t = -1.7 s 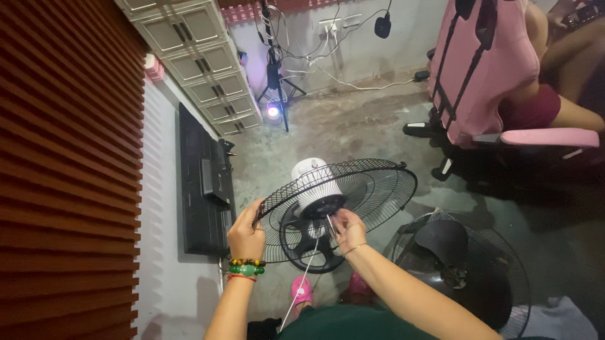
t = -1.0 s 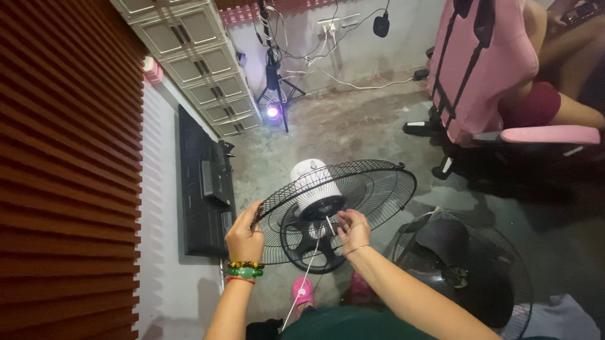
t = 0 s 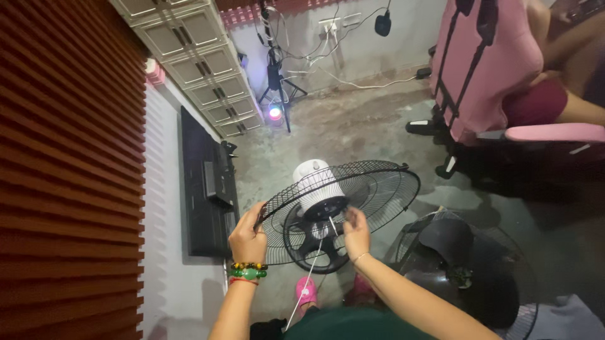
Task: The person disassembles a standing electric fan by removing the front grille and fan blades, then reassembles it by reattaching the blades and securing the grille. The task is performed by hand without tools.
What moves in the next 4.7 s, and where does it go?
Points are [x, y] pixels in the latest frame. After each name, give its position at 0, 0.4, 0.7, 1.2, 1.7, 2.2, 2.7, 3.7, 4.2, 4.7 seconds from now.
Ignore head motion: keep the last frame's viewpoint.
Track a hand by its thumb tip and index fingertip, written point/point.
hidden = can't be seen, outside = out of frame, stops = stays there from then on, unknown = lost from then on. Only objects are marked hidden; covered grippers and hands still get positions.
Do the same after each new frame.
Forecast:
right hand: [344, 222]/[346, 208] [340, 227]/[337, 218] [338, 228]/[333, 222] [349, 232]/[339, 213] [351, 230]/[339, 210] [355, 236]/[346, 218] [333, 236]/[347, 220] [321, 214]/[341, 212] [329, 209]/[335, 219] [335, 206]/[335, 222]

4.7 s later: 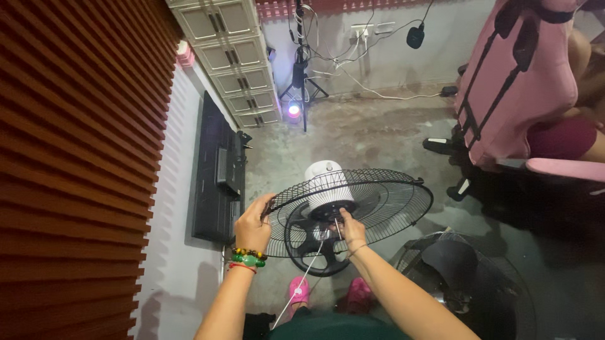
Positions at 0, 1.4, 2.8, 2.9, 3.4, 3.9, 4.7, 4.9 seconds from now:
right hand: [343, 208]/[342, 224] [334, 212]/[346, 212] [328, 216]/[346, 215] [328, 216]/[347, 215] [334, 213]/[348, 216] [334, 214]/[335, 220] [332, 224]/[336, 220] [350, 246]/[357, 235]

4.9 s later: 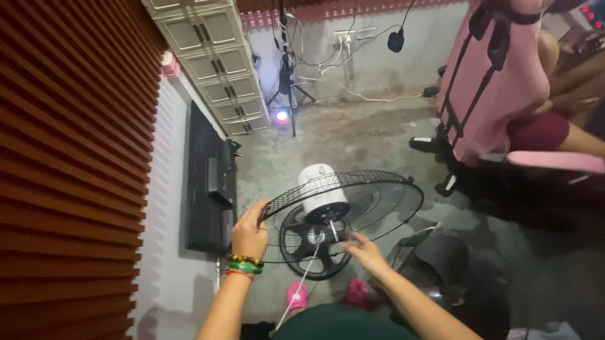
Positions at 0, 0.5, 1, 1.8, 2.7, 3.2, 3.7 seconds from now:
black three-blade fan propeller: [452, 294] [452, 294] [464, 278] [449, 279] [517, 283] [493, 270] [540, 285]
left hand: [260, 220]/[266, 198] [262, 218]/[261, 193] [293, 216]/[282, 190] [337, 216]/[348, 191] [437, 266]/[427, 253] [398, 253]/[396, 244] [550, 323]/[543, 302]
right hand: [347, 246]/[353, 234] [439, 293]/[438, 286] [456, 300]/[451, 292] [431, 281]/[420, 288] [478, 303]/[494, 305] [475, 299]/[490, 287] [472, 292]/[486, 277]

